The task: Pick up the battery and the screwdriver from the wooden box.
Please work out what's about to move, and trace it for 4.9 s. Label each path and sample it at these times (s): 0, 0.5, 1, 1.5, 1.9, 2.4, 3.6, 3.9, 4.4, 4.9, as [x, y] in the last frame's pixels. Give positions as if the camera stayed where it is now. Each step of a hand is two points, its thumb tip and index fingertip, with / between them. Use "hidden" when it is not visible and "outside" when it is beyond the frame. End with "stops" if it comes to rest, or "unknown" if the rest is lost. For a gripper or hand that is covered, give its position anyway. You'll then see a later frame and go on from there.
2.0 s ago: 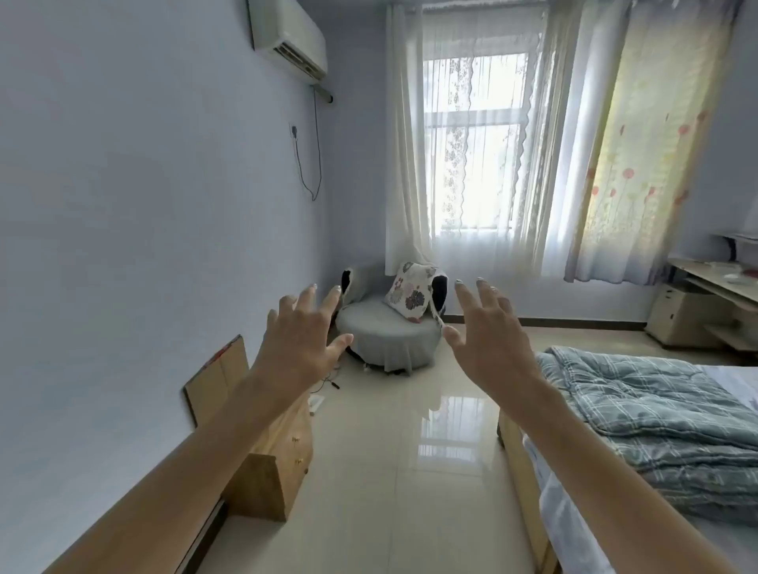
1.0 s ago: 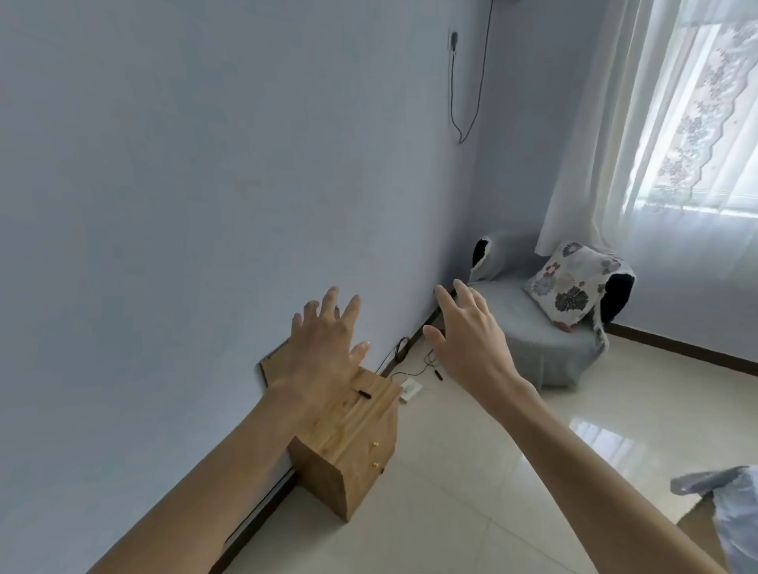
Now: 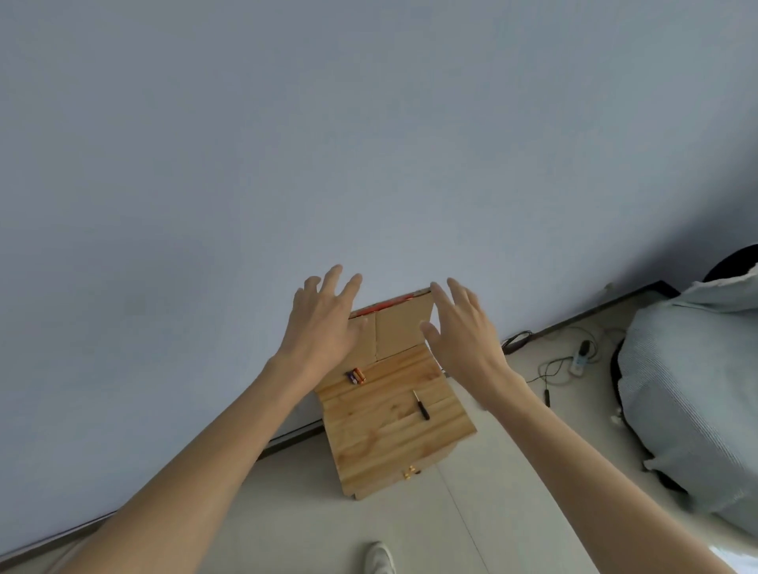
bunch of AA batteries: [355, 376] [355, 376] [355, 376] [355, 376] [358, 377] [358, 378] [366, 385] [366, 382] [393, 354] [566, 325]
small black screwdriver: [422, 406] [422, 406] [422, 406] [422, 406] [421, 406] [422, 407] [423, 409] [423, 408] [441, 382] [621, 372]
left hand: [362, 315]/[355, 273] [371, 340]/[362, 310] [367, 389]/[359, 365] [364, 388]/[358, 369] [365, 386]/[362, 370] [364, 388]/[363, 373] [374, 391]/[370, 382] [374, 388]/[372, 379] [399, 365]/[401, 351] [568, 344]/[579, 328]
right hand: [430, 317]/[438, 279] [430, 341]/[429, 317] [419, 400]/[416, 388] [413, 408]/[411, 390] [414, 406]/[413, 389] [414, 408]/[414, 390] [427, 418]/[416, 401] [425, 414]/[415, 398] [442, 389]/[436, 371] [619, 376]/[622, 349]

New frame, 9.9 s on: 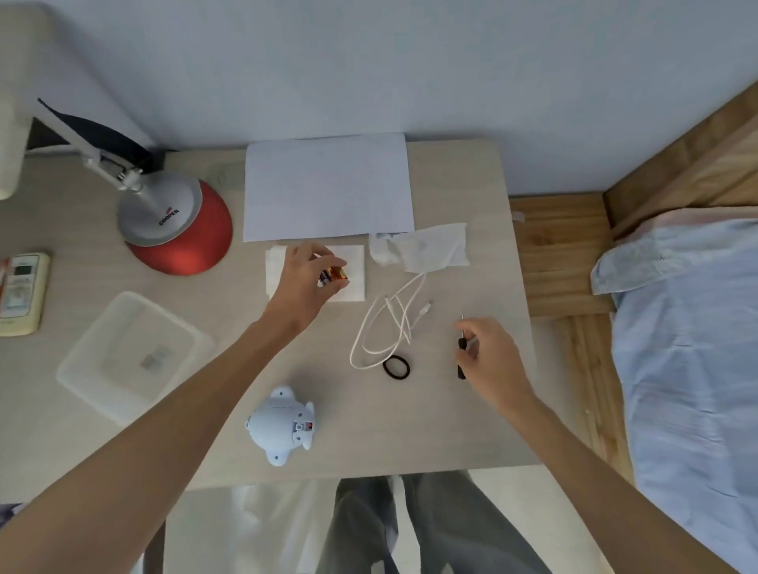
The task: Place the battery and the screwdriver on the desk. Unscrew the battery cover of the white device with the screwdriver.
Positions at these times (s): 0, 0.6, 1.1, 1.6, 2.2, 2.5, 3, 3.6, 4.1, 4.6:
small black screwdriver: [462, 352] [458, 348] [455, 361] [455, 361] [455, 361] [453, 348] [456, 368] [364, 452] [319, 432] [314, 421]
white bear-shaped device: [281, 425] [281, 425] [281, 425] [281, 425] [292, 415] [294, 417] [291, 417] [293, 418] stops
left hand: [342, 283]/[342, 268] [339, 294]/[342, 268] [276, 344]/[266, 306] [294, 446]/[288, 387] [300, 436]/[291, 388] [317, 438]/[301, 388] [308, 447]/[296, 391] [302, 453]/[298, 395] [305, 454]/[303, 392] [309, 453]/[306, 391]
right hand: [465, 352]/[454, 333] [455, 354]/[455, 336] [465, 353]/[465, 338] [492, 376]/[481, 354] [468, 357]/[465, 333] [462, 354]/[462, 337] [459, 366]/[458, 352] [379, 435]/[364, 432] [339, 420]/[339, 420] [338, 415]/[339, 412]

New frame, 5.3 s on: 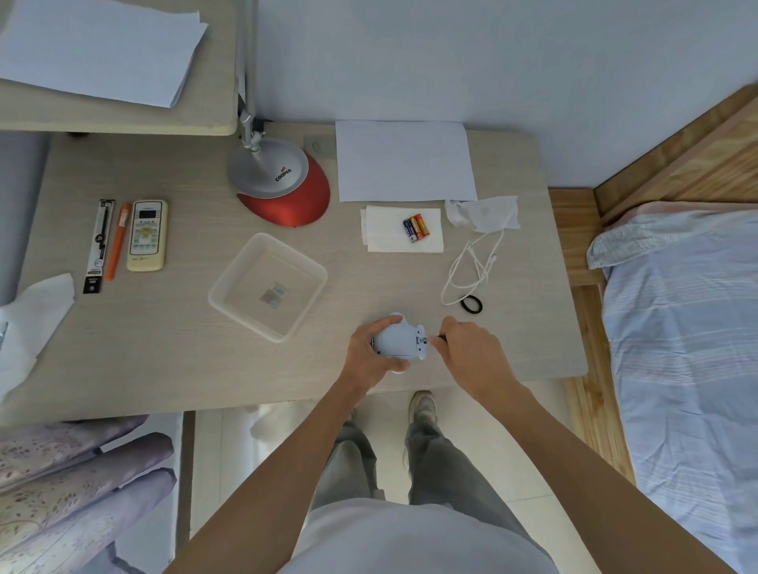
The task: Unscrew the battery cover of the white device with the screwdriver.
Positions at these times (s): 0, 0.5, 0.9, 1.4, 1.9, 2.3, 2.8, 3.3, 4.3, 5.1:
small black screwdriver: [437, 338] [440, 336] [437, 332] [439, 333] [444, 332] [504, 319] [507, 325] stops
left hand: [410, 367]/[399, 322] [412, 367]/[401, 321] [413, 365]/[401, 321] [413, 366]/[401, 322] [412, 368]/[401, 323] [410, 370]/[398, 325] [408, 369]/[397, 325] [408, 369]/[397, 324] [407, 374]/[399, 323] [372, 367]/[377, 323]
right hand: [436, 332]/[452, 341] [434, 328]/[455, 341] [431, 328]/[446, 331] [432, 330]/[448, 333] [440, 326]/[454, 336] [500, 324]/[500, 320] [501, 317]/[507, 319] [520, 313]/[532, 311] [403, 360]/[406, 327] [398, 361]/[397, 326]

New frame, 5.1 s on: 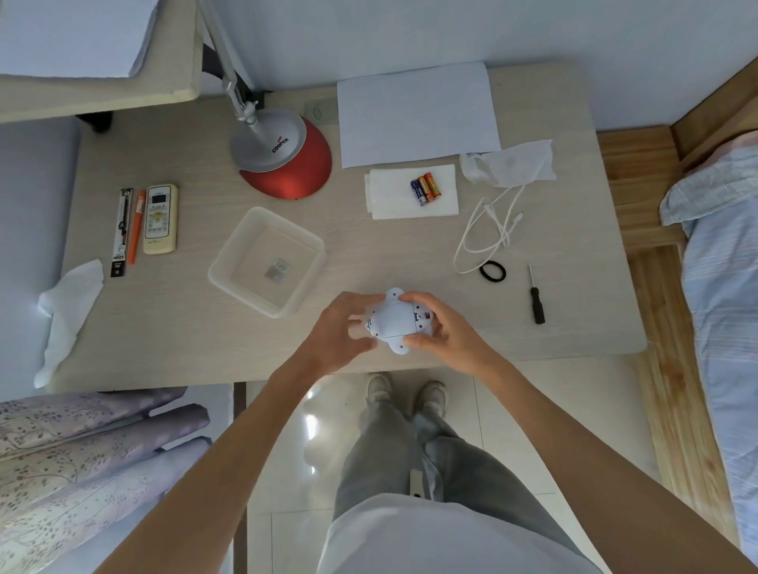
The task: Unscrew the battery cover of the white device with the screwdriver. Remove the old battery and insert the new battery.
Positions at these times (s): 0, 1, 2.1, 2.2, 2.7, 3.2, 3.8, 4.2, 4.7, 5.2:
white battery cover: hidden [402, 321] [401, 325] [401, 324] [386, 321] [319, 338] [313, 341] stops
left hand: [377, 343]/[382, 296] [380, 339]/[420, 307] [381, 338]/[421, 308] [383, 339]/[421, 308] [375, 341]/[404, 312] [310, 357]/[332, 321] [308, 357]/[318, 326] [384, 333]/[369, 295] [396, 338]/[389, 294] [406, 337]/[392, 295]

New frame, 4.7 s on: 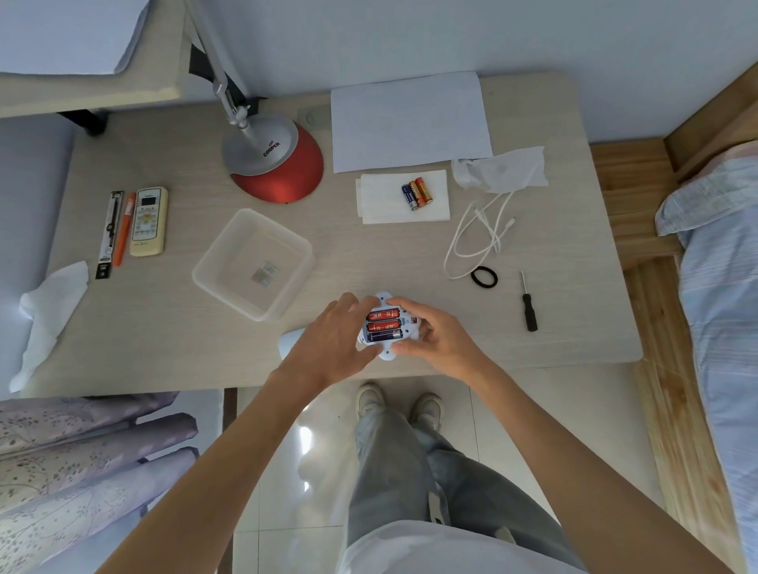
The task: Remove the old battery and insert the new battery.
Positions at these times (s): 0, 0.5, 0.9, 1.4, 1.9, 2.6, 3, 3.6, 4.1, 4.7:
left hand: [384, 344]/[378, 299] [394, 343]/[381, 300] [400, 353]/[393, 302] [401, 357]/[394, 306] [402, 353]/[394, 304] [401, 355]/[395, 304] [402, 356]/[395, 304] [402, 356]/[392, 305] [390, 351]/[385, 306] [364, 341]/[369, 328]
right hand: [391, 344]/[391, 301] [392, 345]/[393, 300] [410, 346]/[406, 302] [426, 342]/[411, 299] [438, 344]/[403, 315] [415, 343]/[378, 319] [421, 347]/[387, 319] [399, 349]/[406, 308] stops

